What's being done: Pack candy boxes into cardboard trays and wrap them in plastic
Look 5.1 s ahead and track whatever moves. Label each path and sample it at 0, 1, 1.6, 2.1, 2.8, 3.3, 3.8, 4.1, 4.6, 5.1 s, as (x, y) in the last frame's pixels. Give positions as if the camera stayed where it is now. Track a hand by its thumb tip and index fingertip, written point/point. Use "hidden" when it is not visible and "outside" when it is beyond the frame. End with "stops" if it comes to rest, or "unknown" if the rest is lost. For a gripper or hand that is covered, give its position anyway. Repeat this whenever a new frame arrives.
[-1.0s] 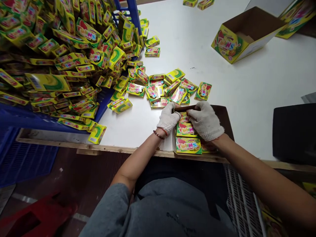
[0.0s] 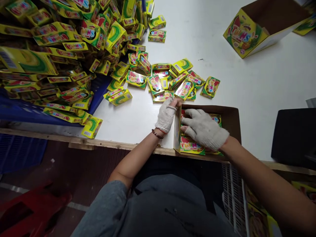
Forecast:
open cardboard tray of candy: (207, 132) (207, 132) (207, 132) (204, 130) (204, 131) (201, 132) stops
yellow-green candy box: hidden hidden (197, 130) (191, 130) (195, 131) (189, 129) (185, 128) (183, 131) (185, 133) (185, 133)
yellow-green candy box: (121, 97) (121, 97) (121, 97) (121, 97) (121, 97) (121, 97) (121, 97) (121, 97) (121, 98) (193, 110)
left hand: (176, 99)/(181, 104) (179, 100)/(187, 106) (183, 103)/(185, 104) (191, 140)/(178, 138) (196, 120)/(188, 123) (201, 121)/(195, 118) (172, 95)/(174, 96) (173, 126)/(172, 118) (119, 107)/(120, 100) (191, 121)/(189, 110)
right hand: (180, 126)/(181, 124) (184, 123)/(179, 117) (202, 128)/(201, 126) (196, 128)/(192, 124) (196, 127)/(194, 123) (194, 127)/(194, 124) (190, 126)/(189, 121) (181, 128)/(185, 110) (197, 120)/(197, 109) (197, 108)/(196, 103)

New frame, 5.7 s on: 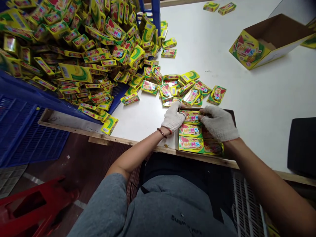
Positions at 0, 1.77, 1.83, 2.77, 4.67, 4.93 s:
yellow-green candy box: (130, 99) (224, 130) (227, 140) hidden hidden hidden
yellow-green candy box: (110, 124) (110, 124) (110, 124) (149, 118) (211, 146) (211, 146)
yellow-green candy box: (165, 92) (165, 92) (165, 92) (165, 92) (167, 91) (174, 88)
left hand: (183, 113)/(185, 108) (194, 128)/(190, 118) (178, 123)/(175, 116) (149, 127)/(144, 117) (169, 99)/(167, 89) (185, 95)/(172, 78)
right hand: (200, 115)/(197, 113) (219, 127)/(215, 128) (221, 136)/(219, 138) (210, 148)/(212, 151) unknown

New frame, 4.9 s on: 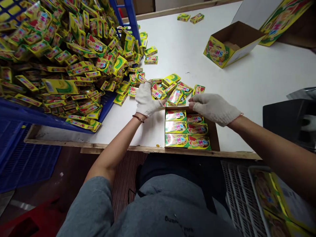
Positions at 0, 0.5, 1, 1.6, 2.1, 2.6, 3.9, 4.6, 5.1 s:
yellow-green candy box: (157, 92) (200, 115) hidden hidden hidden hidden hidden hidden hidden
yellow-green candy box: (198, 90) (198, 90) (198, 90) (198, 90) (198, 90) (198, 90) (202, 132) (202, 141) (202, 141)
yellow-green candy box: (175, 97) (175, 97) (175, 97) (175, 97) (175, 97) (175, 97) (188, 107) (189, 114) (202, 123)
left hand: (169, 97)/(155, 83) (191, 135)/(183, 132) (192, 114)/(194, 113) (199, 116)/(204, 109) (199, 117)/(204, 112) (201, 125)/(202, 121) (191, 110)/(184, 104) (193, 123)/(185, 105) (197, 125)/(198, 120)
right hand: (186, 105)/(186, 108) (206, 111)/(204, 112) (195, 110)/(192, 110) (207, 112)/(199, 103) (206, 111)/(201, 103) (208, 112)/(201, 105) (215, 135)/(204, 132) (203, 131)/(198, 131) (208, 118)/(205, 119)

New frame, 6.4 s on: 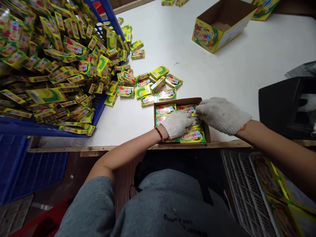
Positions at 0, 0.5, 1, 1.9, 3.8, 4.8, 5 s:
yellow-green candy box: (193, 123) (186, 122) hidden hidden hidden hidden hidden
yellow-green candy box: (149, 100) (150, 99) (178, 102) hidden hidden hidden hidden
yellow-green candy box: (167, 95) (167, 95) (167, 95) (167, 95) (168, 96) (192, 136) (192, 136)
yellow-green candy box: hidden hidden hidden hidden (170, 117) (175, 110) (189, 104)
left hand: (188, 126)/(189, 130) (146, 106)/(147, 100) (183, 105)/(175, 91) (181, 108)/(184, 104) (163, 116)/(163, 114) (184, 114)/(175, 100) (188, 106)/(180, 101)
right hand: (200, 114)/(198, 118) (189, 118)/(190, 122) unknown

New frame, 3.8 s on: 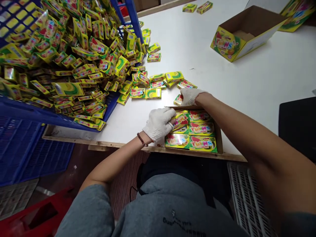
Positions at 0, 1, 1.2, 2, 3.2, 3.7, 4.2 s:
yellow-green candy box: (180, 99) (202, 143) (203, 143) (203, 143) (203, 143) hidden hidden
yellow-green candy box: (180, 121) (187, 114) (203, 110) (201, 126) hidden hidden hidden
yellow-green candy box: (187, 85) (187, 85) (187, 85) (190, 85) (196, 119) hidden hidden
yellow-green candy box: (153, 93) (153, 93) (153, 93) (153, 93) (153, 93) (158, 95) (182, 144)
left hand: (174, 119)/(174, 117) (198, 120)/(189, 105) (203, 112)/(195, 106) (186, 88)/(190, 81) (192, 116)/(194, 120) (160, 98)/(156, 95) unknown
right hand: (179, 104)/(180, 96) (200, 140)/(193, 133) (205, 117)/(199, 109) (205, 109)/(199, 110) (198, 123)/(191, 115) (189, 127)/(190, 112) (186, 130)/(179, 131)

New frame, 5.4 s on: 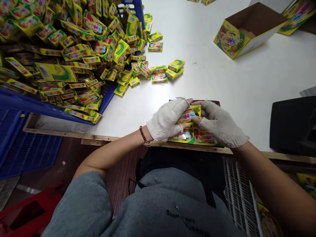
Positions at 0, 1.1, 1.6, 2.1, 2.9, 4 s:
yellow-green candy box: (190, 114) (198, 108) (194, 113) (178, 120) (180, 121) hidden
yellow-green candy box: (159, 78) (159, 78) (159, 78) (159, 78) (179, 107) (176, 110)
left hand: (186, 121)/(190, 102) (181, 143)/(186, 138) (187, 135)/(185, 130) (162, 89)/(164, 86) (179, 112)/(178, 101) (177, 122)/(171, 118)
right hand: (193, 114)/(192, 105) (205, 111)/(206, 102) (201, 112)/(199, 107) (180, 121)/(179, 121) (197, 107)/(195, 99) (180, 119)/(176, 113)

